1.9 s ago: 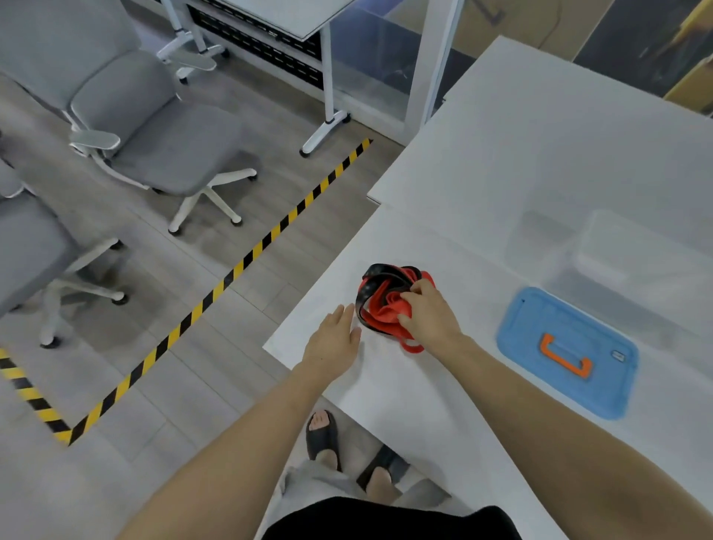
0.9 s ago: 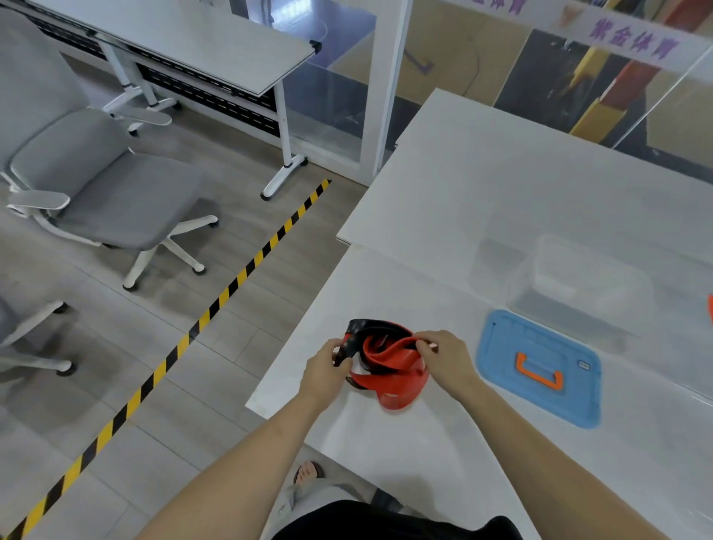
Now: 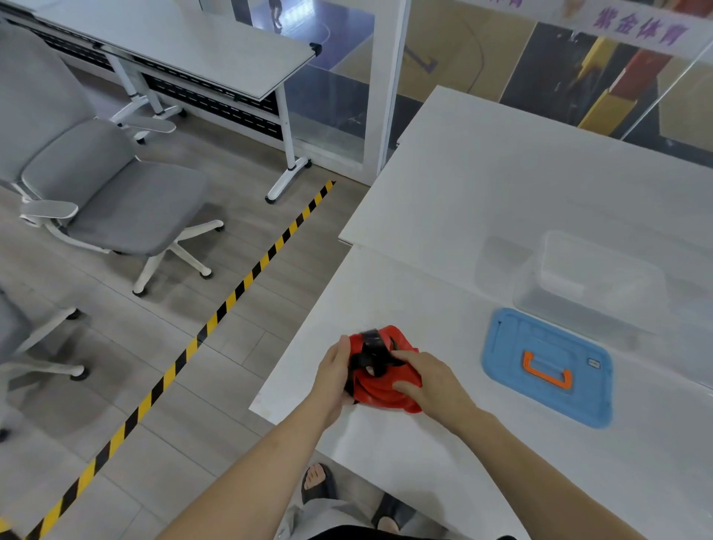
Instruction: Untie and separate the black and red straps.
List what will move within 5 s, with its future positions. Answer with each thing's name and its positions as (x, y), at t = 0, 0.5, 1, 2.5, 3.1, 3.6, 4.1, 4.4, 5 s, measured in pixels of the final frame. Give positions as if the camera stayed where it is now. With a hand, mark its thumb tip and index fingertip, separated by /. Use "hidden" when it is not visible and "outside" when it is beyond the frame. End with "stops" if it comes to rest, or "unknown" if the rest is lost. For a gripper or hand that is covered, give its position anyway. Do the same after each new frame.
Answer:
red strap: (384, 379) (397, 354) (390, 367) (418, 363) (403, 366) (381, 367) (371, 367) (370, 366) (399, 374)
black strap: (371, 353) (363, 365) (362, 366) (394, 340) (377, 382) (377, 384) (378, 378) (380, 380) (374, 376)
left hand: (346, 335)/(362, 344) (370, 363)/(335, 354) (355, 365)/(358, 350) (408, 353)/(395, 318) (373, 344)/(355, 317) (363, 362)/(370, 328) (369, 370)/(345, 325) (386, 369)/(347, 326) (345, 352)/(351, 330)
right hand: (395, 382)/(390, 350) (400, 411)/(391, 401) (389, 318)/(389, 307) (440, 330)/(435, 321) (449, 386)/(455, 374) (401, 404)/(423, 366) (396, 385)/(417, 342) (408, 365)/(413, 351) (449, 376)/(442, 371)

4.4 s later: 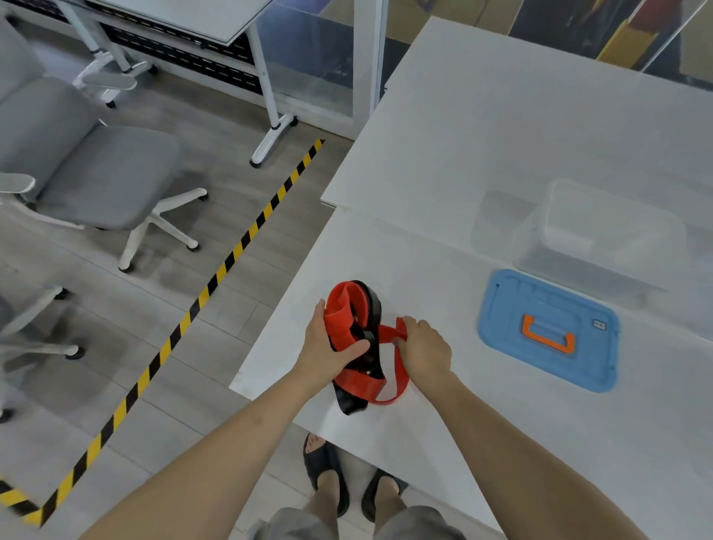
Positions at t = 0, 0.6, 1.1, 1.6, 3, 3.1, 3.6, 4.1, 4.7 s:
red strap: (354, 338) (382, 348) (399, 351) (403, 353) (409, 359) (396, 348) (372, 349) (437, 393) (416, 386)
black strap: (364, 354) (358, 351) (393, 373) (395, 369) (384, 386) (383, 387) (373, 391) (388, 374) (379, 371)
left hand: (369, 343)/(326, 297) (324, 326)/(331, 301) (355, 342)/(353, 319) (361, 360)/(355, 325) (361, 399)/(331, 357) (355, 399)/(333, 361) (357, 381)/(342, 358) (352, 370)/(335, 324) (348, 346)/(356, 331)
right hand: (397, 335)/(402, 321) (436, 350)/(428, 345) (445, 394)/(452, 376) (434, 380)/(456, 340) (467, 410)/(457, 382) (440, 404)/(440, 368) (385, 336)/(386, 310) (455, 350)/(454, 345) (418, 356)/(416, 346)

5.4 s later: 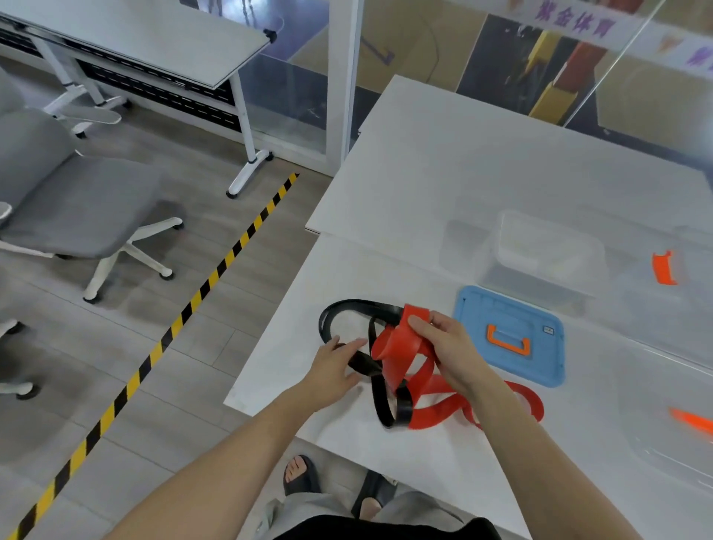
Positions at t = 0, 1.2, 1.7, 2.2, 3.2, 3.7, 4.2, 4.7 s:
red strap: (410, 362) (433, 374) (437, 371) (436, 366) (433, 364) (425, 361) (416, 388) (417, 384)
black strap: (368, 356) (373, 341) (376, 350) (369, 338) (399, 339) (392, 323) (360, 313) (349, 322)
left hand: (356, 373)/(361, 341) (328, 289)/(316, 293) (323, 361)/(340, 349) (388, 375)/(394, 353) (375, 321)/(388, 325) (365, 302)/(384, 306) (332, 266)/(346, 250) (329, 341)/(342, 333)
right hand: (411, 319)/(404, 324) (450, 364)/(453, 365) (461, 365)/(473, 339) (458, 375)/(459, 352) (451, 351)/(435, 348) (433, 347)/(437, 335) (423, 384)/(416, 360) (439, 385)/(424, 372)

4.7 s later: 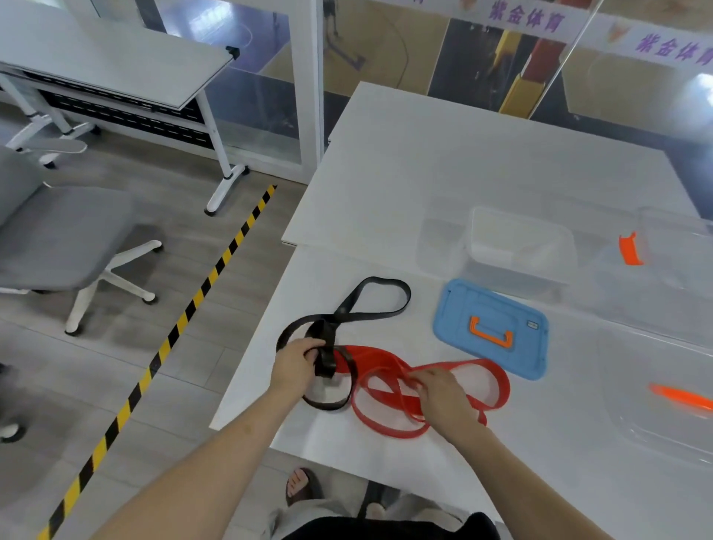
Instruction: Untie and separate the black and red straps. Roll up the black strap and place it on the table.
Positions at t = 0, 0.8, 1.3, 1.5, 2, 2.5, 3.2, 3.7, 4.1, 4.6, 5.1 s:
red strap: (401, 387) (392, 388) (458, 397) (468, 402) (457, 404) (460, 414) (469, 425) stops
black strap: (331, 332) (329, 335) (331, 334) (326, 345) (326, 345) (326, 345) (326, 345) (326, 345) (319, 351) (308, 368) (304, 366)
left hand: (310, 354)/(322, 344) (316, 378)/(320, 357) (358, 372)/(361, 351) (406, 390)/(406, 364) (436, 423)/(425, 393) (435, 437)/(420, 405) (378, 404)/(380, 386) (298, 365)/(291, 344) (305, 379)/(291, 355) (296, 406)/(281, 361) (289, 390)/(276, 363)
right hand: (423, 386)/(408, 374) (409, 404)/(401, 371) (478, 437)/(476, 402) (497, 438)/(492, 406) (471, 459)/(475, 402) (466, 493)/(464, 406) (426, 415)/(427, 382) (359, 323)/(341, 303) (345, 310)/(349, 310) (307, 428)/(325, 351) (322, 371)/(316, 352)

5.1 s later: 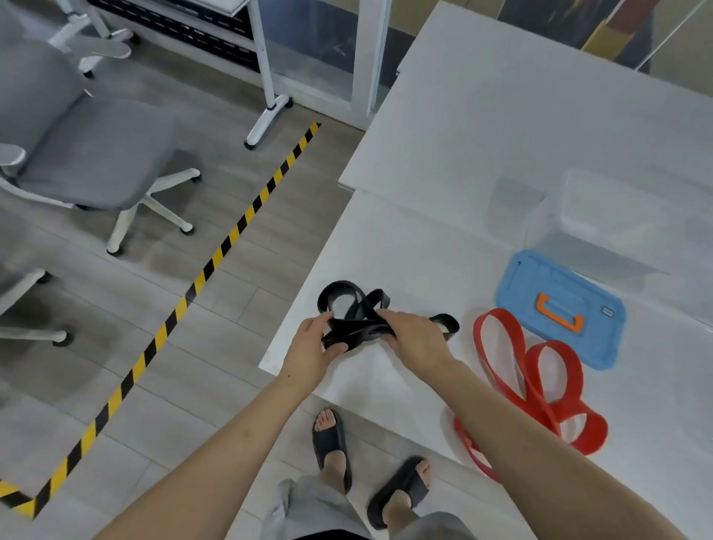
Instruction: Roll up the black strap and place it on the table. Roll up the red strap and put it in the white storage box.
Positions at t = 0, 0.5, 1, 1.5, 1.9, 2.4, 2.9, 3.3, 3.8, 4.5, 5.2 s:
red strap: (535, 395) (535, 395) (535, 395) (535, 395) (535, 395) (535, 395) (535, 395) (535, 395) (535, 395) (529, 408) (529, 418)
black strap: (360, 321) (516, 374) outside outside outside outside outside outside stops
left hand: (345, 344)/(332, 314) (516, 397)/(517, 356) outside outside outside outside outside outside/(658, 529) (589, 509)/(560, 467) (468, 380)/(456, 355) (436, 349)/(432, 332)
right hand: (382, 329)/(376, 308) (576, 436)/(572, 407) outside outside outside outside outside outside (657, 501)/(637, 470) (509, 374)/(519, 349) (518, 368)/(512, 365)

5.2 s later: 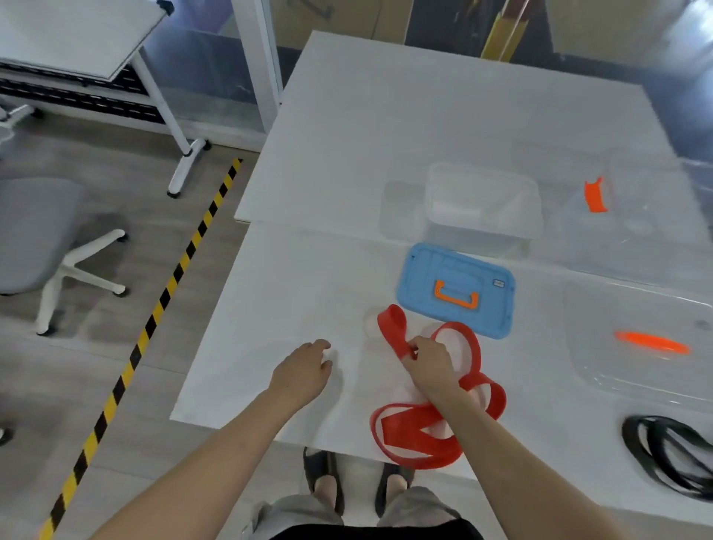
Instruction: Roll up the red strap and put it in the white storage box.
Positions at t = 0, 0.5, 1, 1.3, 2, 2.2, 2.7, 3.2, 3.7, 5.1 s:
red strap: (435, 401) (449, 391) (498, 382) (523, 382) (520, 369) (527, 368) (522, 373) (515, 371) (528, 360) (539, 352)
left hand: (327, 359)/(327, 343) (470, 289)/(451, 256) (551, 261)/(571, 235) (564, 242)/(589, 212) (534, 217)/(559, 187) (516, 227)/(539, 220) (538, 280)/(544, 275) (553, 288)/(558, 268) (554, 226)/(574, 202) (561, 270)/(571, 241)
right hand: (410, 357)/(407, 356) (462, 343)/(462, 337) (507, 337)/(530, 303) (545, 323)/(576, 306) (571, 299)/(594, 279) (582, 290)/(604, 272) (572, 299)/(590, 292) (569, 284)/(583, 276) (576, 279)/(596, 258) (559, 308)/(573, 267)

